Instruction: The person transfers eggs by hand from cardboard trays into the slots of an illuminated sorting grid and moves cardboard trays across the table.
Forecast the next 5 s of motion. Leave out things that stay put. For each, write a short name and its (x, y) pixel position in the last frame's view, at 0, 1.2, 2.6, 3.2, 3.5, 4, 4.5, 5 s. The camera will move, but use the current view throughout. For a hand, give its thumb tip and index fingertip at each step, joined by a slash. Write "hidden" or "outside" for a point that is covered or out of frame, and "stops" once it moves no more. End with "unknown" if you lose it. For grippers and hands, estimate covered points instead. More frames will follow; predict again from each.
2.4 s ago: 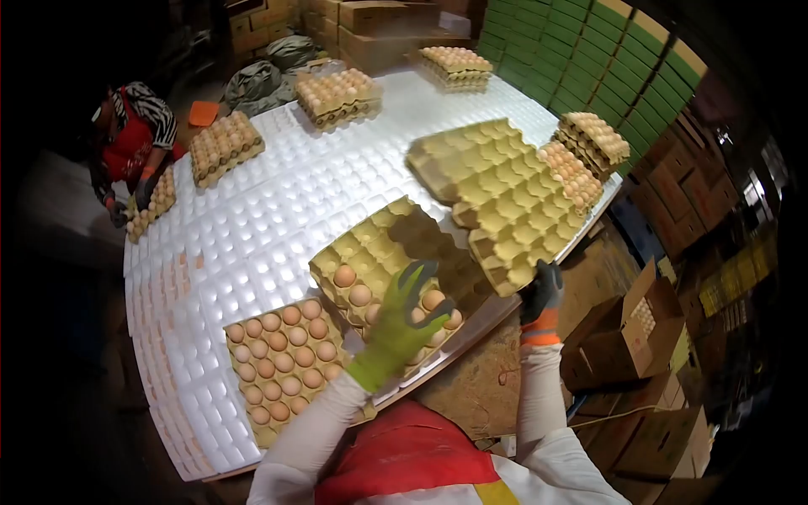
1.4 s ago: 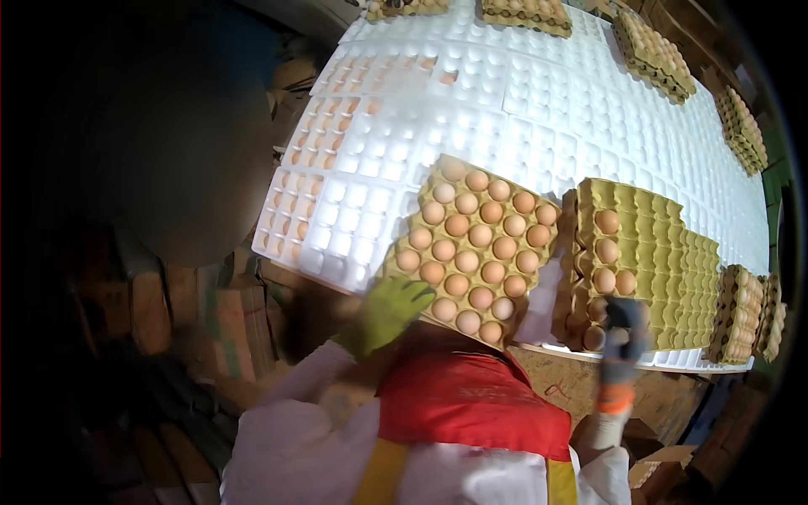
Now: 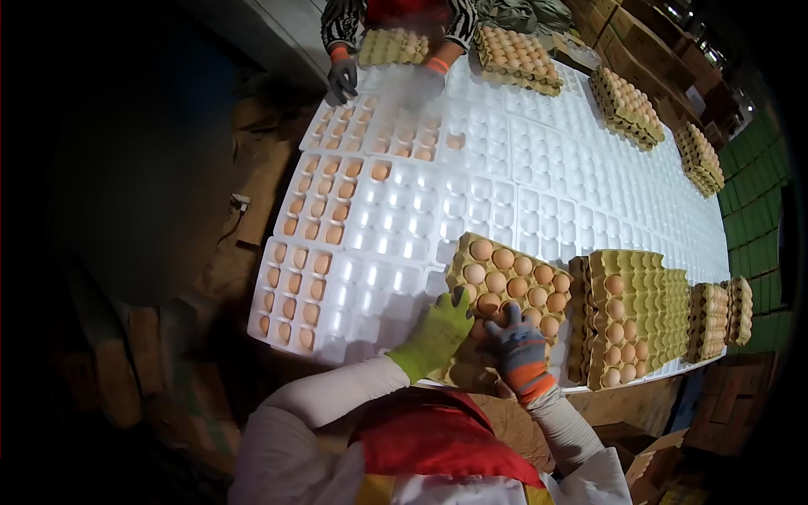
handful of brown eggs: hidden hidden (474, 268) (468, 271) (454, 237) (409, 174) (380, 174) (403, 177)
handful of brown eggs: hidden hidden (508, 286) (500, 259) (503, 259) (457, 195) (408, 176) (426, 190)
left hand: (459, 326)/(459, 319) (473, 133)/(475, 128) (474, 278)/(485, 255) (472, 278)/(472, 254) (471, 249)/(478, 220) (413, 178)/(403, 158) (377, 191)/(377, 168) (376, 228)/(385, 204)
right hand: (491, 345)/(489, 331) (488, 156)/(493, 147) (517, 293)/(524, 276) (509, 266)/(508, 251) (505, 266)/(510, 252) (458, 205)/(465, 191) (410, 182)/(413, 165) (511, 252)/(518, 232)

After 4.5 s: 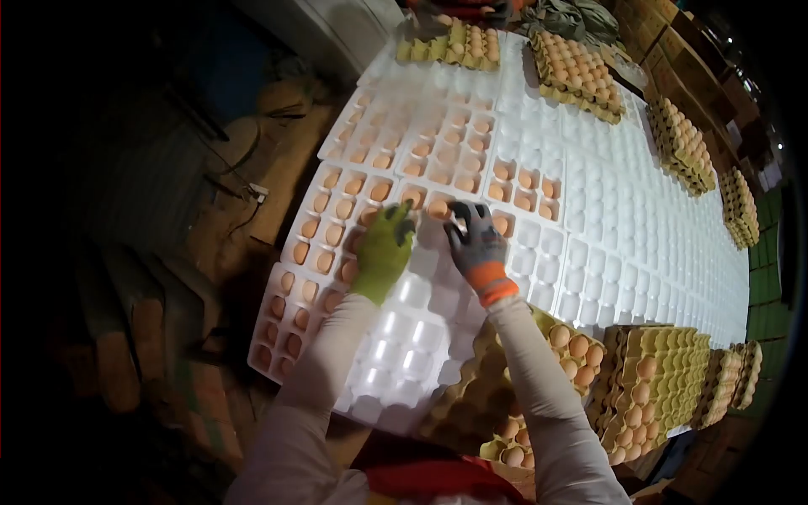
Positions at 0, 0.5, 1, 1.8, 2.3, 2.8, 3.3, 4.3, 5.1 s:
handful of brown eggs: (412, 202) (439, 209) (439, 209) (439, 209) (439, 209) (439, 209) (439, 209) hidden hidden
handful of brown eggs: (444, 210) (464, 230) (464, 230) (464, 230) (464, 230) (464, 230) (464, 230) hidden hidden
handful of brown eggs: hidden hidden (622, 360) (587, 362) (589, 355) (453, 270) (422, 269) hidden hidden
handful of brown eggs: hidden hidden hidden (538, 380) (469, 324) (395, 261) (366, 314) hidden hidden
handful of brown eggs: hidden hidden hidden hidden hidden hidden hidden (521, 434) (555, 404)
handful of brown eggs: hidden hidden hidden hidden hidden hidden hidden (550, 483) (550, 442)
left hand: (406, 230)/(409, 202) (400, 276)/(414, 250) (545, 366)/(564, 352) (537, 402)/(555, 376) (523, 406)/(533, 393) (399, 278)/(391, 249) (365, 316)/(367, 299) (527, 436)/(534, 423) (537, 426)/(556, 409)
right hand: (448, 226)/(454, 205) (553, 331)/(566, 310) (612, 364)/(623, 345) (573, 377)/(575, 365) (586, 368)/(601, 346) (456, 280)/(460, 256) (429, 286)/(434, 264) (527, 488)/(557, 468) (545, 454)/(560, 439)

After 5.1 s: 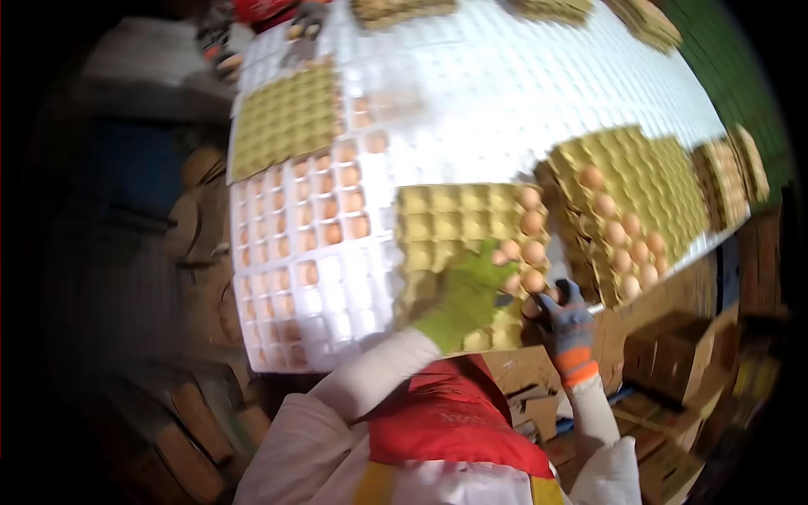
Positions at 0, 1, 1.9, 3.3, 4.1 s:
handful of brown eggs: (502, 259) (301, 301) hidden hidden hidden
handful of brown eggs: (535, 304) (335, 284) hidden hidden hidden
left hand: (500, 290)/(508, 263) (307, 300)/(297, 285) (505, 264)/(510, 236) (319, 356)/(297, 348) (333, 355)/(325, 339)
right hand: (540, 320)/(542, 295) (336, 299)/(327, 276) (539, 296)/(538, 265) (381, 319)/(360, 286) (373, 330)/(357, 305)

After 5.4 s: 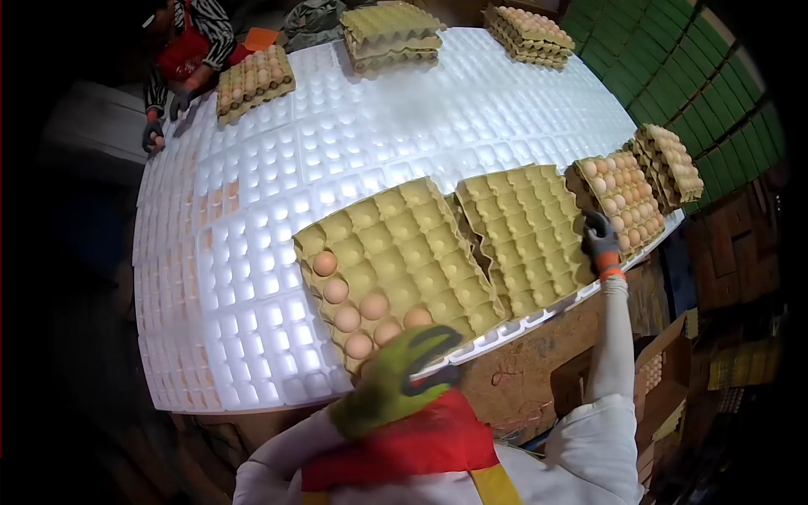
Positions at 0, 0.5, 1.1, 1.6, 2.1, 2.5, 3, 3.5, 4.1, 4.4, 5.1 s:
handful of brown eggs: hidden hidden (359, 357) (312, 316) (271, 327) (194, 259) hidden hidden hidden hidden hidden
handful of brown eggs: hidden (411, 337) (407, 342) (379, 339) (365, 308) (328, 285) (231, 228) (207, 250) hidden hidden hidden
left hand: (448, 383)/(454, 341) (354, 388)/(347, 364) (360, 364)/(350, 336) (342, 342)/(329, 311) (282, 337)/(267, 313) (197, 262)/(190, 250) (223, 251)/(213, 227) (194, 266)/(190, 253) (325, 268)/(327, 243) (279, 257)/(280, 244) (438, 361)/(431, 337)
right hand: (588, 229)/(587, 210) (536, 234)/(532, 218) (413, 375)/(391, 347) (387, 349)/(377, 324) (373, 322)/(367, 302) (337, 297)/(330, 270) (227, 233)/(228, 219) (208, 263)/(206, 241) (334, 297)/(336, 276) (347, 299)/(351, 269) (441, 249)/(423, 245)

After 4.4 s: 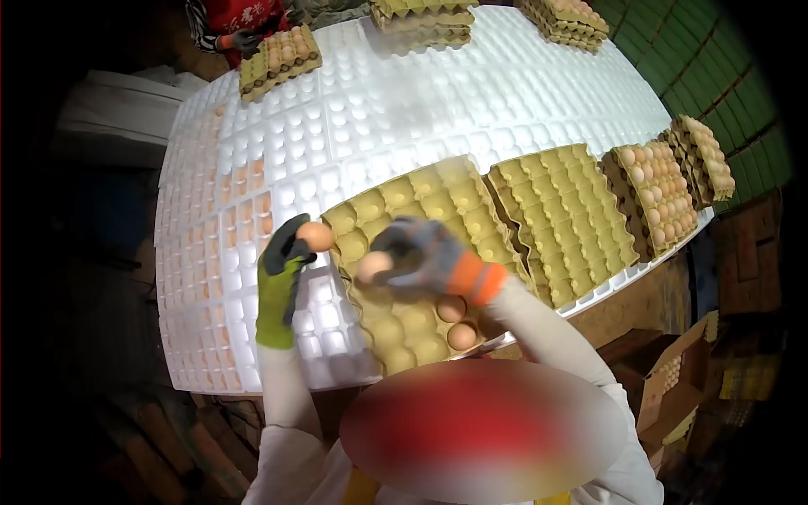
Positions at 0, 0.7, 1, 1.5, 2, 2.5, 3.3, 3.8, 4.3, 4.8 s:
yellow cardboard egg tray: (423, 259) (423, 259) (423, 259) (423, 259) (442, 267) (573, 211) stops
handful of brown eggs: hidden hidden hidden hidden hidden hidden (438, 327) (422, 335) (387, 286) (408, 290)
left hand: (306, 238)/(307, 223) (470, 352)/(464, 326) (245, 291)/(235, 284) (235, 280)/(226, 260) (327, 337)/(317, 293) (565, 305)/(525, 237) (392, 365)/(383, 341) (374, 333)/(362, 308) (364, 303)/(359, 281) (359, 305)/(348, 281)
right hand: (379, 285)/(384, 252) (482, 234)/(462, 229) (268, 279)/(265, 260) (243, 279)/(240, 260) (497, 268)/(524, 254) (646, 212)/(647, 194) (451, 346)/(431, 319) (423, 348)/(406, 315) (392, 309)/(394, 305) (409, 311)/(402, 283)

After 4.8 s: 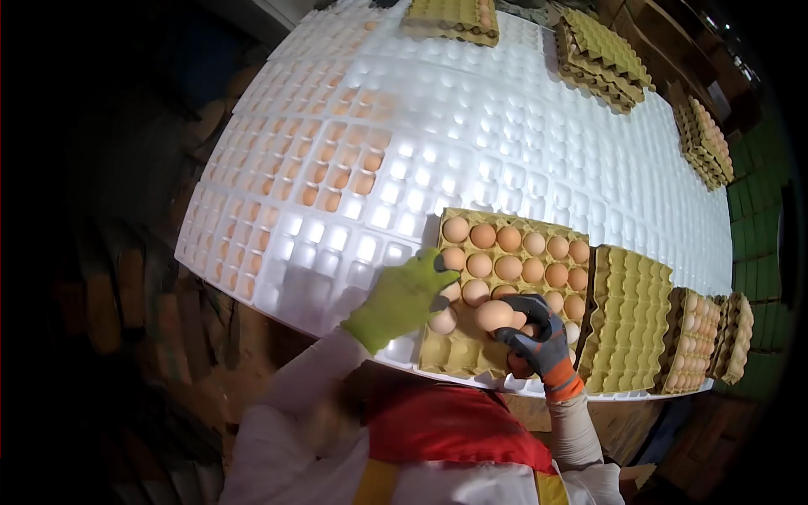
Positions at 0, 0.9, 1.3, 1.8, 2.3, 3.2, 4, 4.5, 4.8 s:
handful of brown eggs: (500, 317) (509, 293) (454, 146) (459, 111) (461, 123) (461, 123) (461, 123) hidden hidden
handful of brown eggs: (448, 290) (451, 236) (408, 152) (417, 105) (417, 108) stops
handful of brown eggs: hidden hidden hidden hidden hidden (484, 293) (493, 207) (510, 124) (506, 127)
handful of brown eggs: hidden hidden hidden hidden hidden (500, 241) (511, 237) (534, 132) (535, 138)
left hand: (446, 303)/(448, 274) (446, 262)/(461, 243) (412, 165)/(408, 138) (420, 119)/(423, 111) (441, 145)/(455, 123) (483, 315)/(488, 278) (492, 224)/(494, 197) (499, 134)/(503, 126) (517, 140)/(522, 120)
right hand: (498, 339)/(503, 310) (519, 305)/(509, 285) (454, 150)/(462, 137) (457, 104)/(458, 97) (503, 218)/(504, 211) (495, 261)/(498, 255) (523, 235)/(520, 217) (532, 124)/(532, 117) (528, 137)/(529, 120)

